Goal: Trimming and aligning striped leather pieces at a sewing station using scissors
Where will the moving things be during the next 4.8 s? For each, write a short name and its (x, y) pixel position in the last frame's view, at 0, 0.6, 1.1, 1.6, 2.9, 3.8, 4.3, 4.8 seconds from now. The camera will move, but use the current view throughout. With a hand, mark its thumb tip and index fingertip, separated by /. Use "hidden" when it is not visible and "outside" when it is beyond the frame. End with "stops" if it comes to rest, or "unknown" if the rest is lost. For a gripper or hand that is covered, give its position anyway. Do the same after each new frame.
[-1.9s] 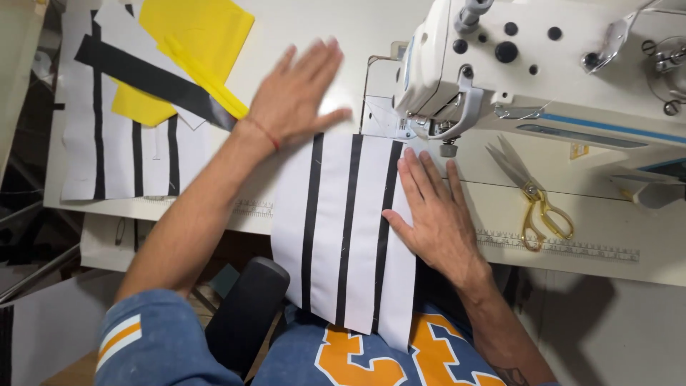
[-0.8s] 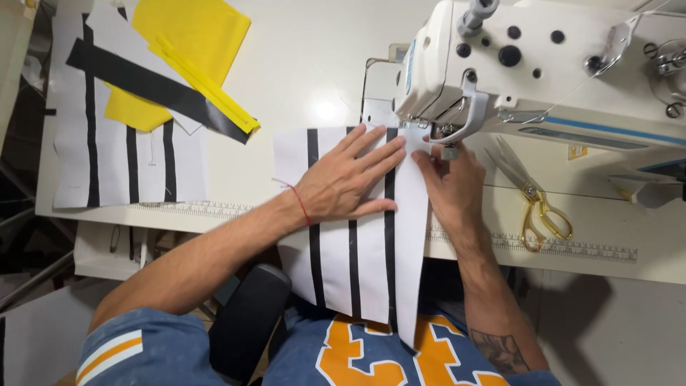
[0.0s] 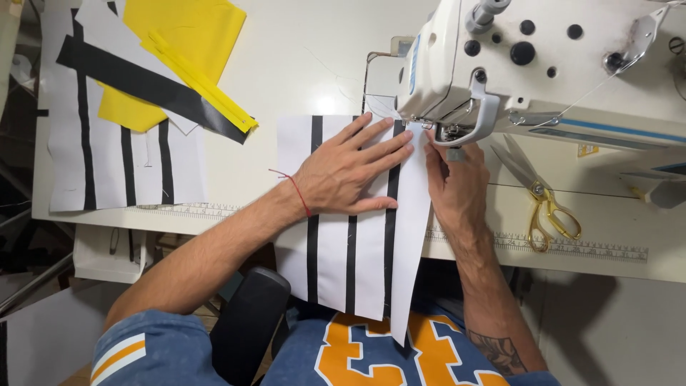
left hand: (398, 208)/(416, 146) (398, 202)/(411, 141) (399, 203)/(410, 142) (394, 238)/(409, 170) (402, 245)/(412, 162) (398, 248)/(410, 158) (395, 251)/(408, 163) (402, 239)/(413, 153)
right hand: (427, 146)/(428, 129) (421, 141)/(423, 127) (421, 141)/(422, 128) (424, 143)/(427, 127) (402, 212)/(412, 175) (604, 197)/(662, 183) (594, 202)/(641, 186) (382, 239)/(398, 198)

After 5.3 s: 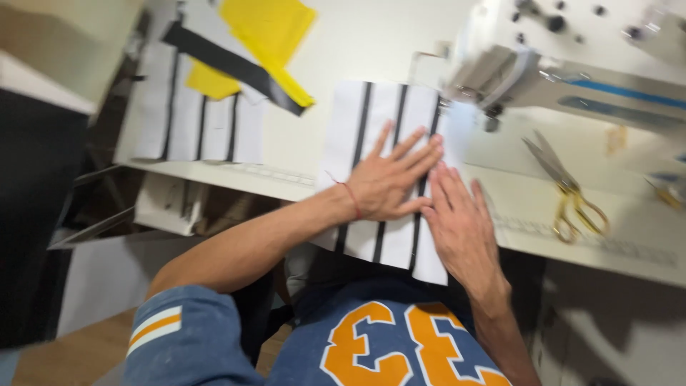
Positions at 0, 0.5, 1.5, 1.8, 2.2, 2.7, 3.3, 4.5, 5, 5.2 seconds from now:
white panel with three black stripes: (390, 175) (398, 162) (391, 159) stops
left hand: (432, 204)/(445, 149) (436, 192)/(447, 145) (395, 248)/(423, 237) (423, 203)/(429, 177) (398, 262)/(423, 205) (396, 251)/(418, 211) (393, 252)/(416, 238) (410, 223)/(427, 203) (429, 198)/(450, 153) (426, 197)/(448, 159)
right hand: (419, 207)/(431, 173) (426, 205)/(437, 167) (426, 204)/(424, 176) (423, 212)/(428, 179) (440, 239)/(423, 213) (442, 238)/(425, 222) (460, 209)/(445, 182) (425, 224)/(418, 195) (422, 236)/(415, 211) (423, 235)/(416, 210)

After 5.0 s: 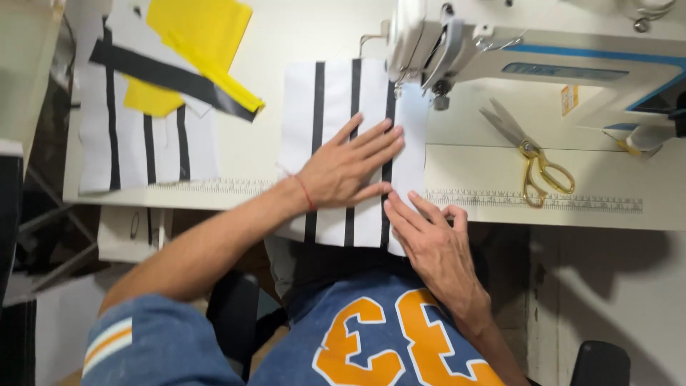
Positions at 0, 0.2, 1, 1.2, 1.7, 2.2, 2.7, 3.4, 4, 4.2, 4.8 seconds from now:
white panel with three black stripes: (353, 153) (353, 152) (358, 125) (357, 124) (359, 117) (360, 105) (361, 102) (360, 85) (360, 79) stops
left hand: (395, 189)/(408, 140) (391, 189)/(408, 147) (395, 155)/(410, 119) (400, 113)/(391, 77) (410, 130)/(404, 50) (412, 110)/(408, 44) (397, 171)/(395, 80) (397, 152)/(403, 49) (394, 160)/(410, 69) (393, 162)/(408, 67) (392, 156)/(408, 58)
right hand: (392, 229)/(383, 204) (393, 227)/(383, 203) (403, 201)/(393, 173) (401, 201)/(392, 174) (405, 195)/(394, 169) (404, 186)/(394, 157) (396, 211)/(393, 181) (387, 203)/(395, 165) (394, 194)/(400, 156) (396, 192)/(397, 163) (396, 190)/(398, 157)

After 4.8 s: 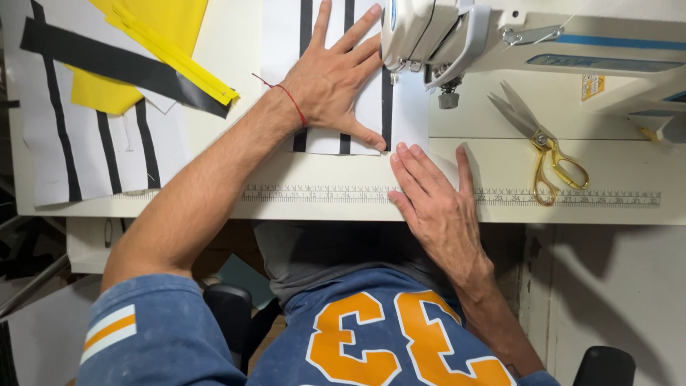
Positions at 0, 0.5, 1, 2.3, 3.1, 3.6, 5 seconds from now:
white panel with three black stripes: (346, 58) (348, 40) (341, 36) outside outside outside (227, 18)
gold-handled scissors: (544, 140) (544, 140) (544, 140) (544, 140) (544, 140) (535, 145) (376, 202)
left hand: (386, 154)/(402, 34) (383, 127)/(387, 25) (384, 127)/(409, 39) (382, 93)/(409, 1) (378, 92)/outside (377, 36)/outside outside
right hand: (390, 191)/(392, 155) (385, 174)/(395, 133) (383, 169)/(392, 127) (383, 144)/(395, 97) (623, 159)/(623, 148) (530, 188)/(540, 167) (403, 229)/(362, 233)

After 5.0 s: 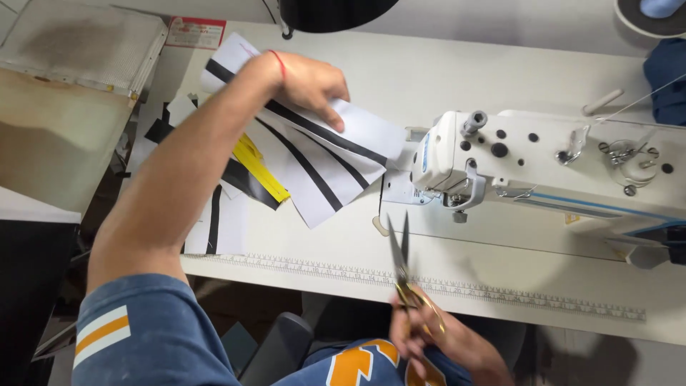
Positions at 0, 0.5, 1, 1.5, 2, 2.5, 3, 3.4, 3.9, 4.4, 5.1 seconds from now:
white panel with three black stripes: (311, 139) (307, 137) (294, 207) (319, 225) (311, 217) (313, 212) (315, 212) (311, 211) (307, 213) (296, 201) (299, 206)
gold-handled scissors: (404, 283) (387, 194) (396, 267) (409, 256) (394, 237) (387, 225) (394, 223) (396, 215) (396, 216) (477, 275) (423, 316)
left hand: (340, 131)/(328, 123) (330, 128)/(307, 123) (317, 172)/(323, 174) (372, 205)/(373, 190) (378, 197)/(375, 189) (384, 194)/(368, 183) (386, 192)/(373, 185) (385, 193)/(373, 186) (380, 188)/(379, 179) (339, 169)/(346, 146) (356, 261)/(360, 256)
right hand: (426, 308)/(388, 309) (388, 207)/(370, 211) (403, 309)/(380, 304) (411, 281)/(400, 297) (387, 265)/(392, 282) (377, 253)/(393, 265) (380, 254)/(391, 261) (379, 245)/(391, 254) (382, 242)/(392, 253) (465, 316)/(473, 300) (437, 333)/(423, 347)

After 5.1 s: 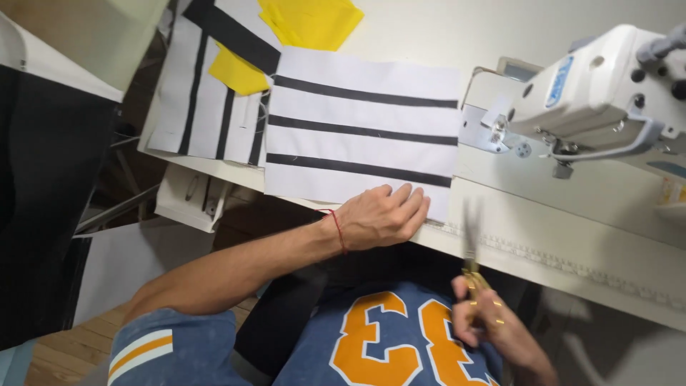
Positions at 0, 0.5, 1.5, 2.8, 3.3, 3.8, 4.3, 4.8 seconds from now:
white panel with three black stripes: (362, 131) (363, 131) (362, 131) (364, 145) (365, 150) (362, 158) (363, 163) (364, 170)
gold-handled scissors: (472, 272) (444, 265) stops
left hand: (415, 203)/(419, 199) (429, 212)/(422, 225) (436, 220)/(427, 226) (447, 232)/(435, 237) (441, 237)/(438, 235) (437, 246)/(436, 244) (437, 254)/(433, 252) (436, 262)/(432, 261)
right hand: (482, 292)/(456, 301) (449, 285)/(430, 301) (433, 286)/(420, 297) (429, 286)/(408, 277) (430, 283)/(410, 283) (432, 281)/(410, 271) (432, 282)/(412, 276) (428, 277)/(411, 274)

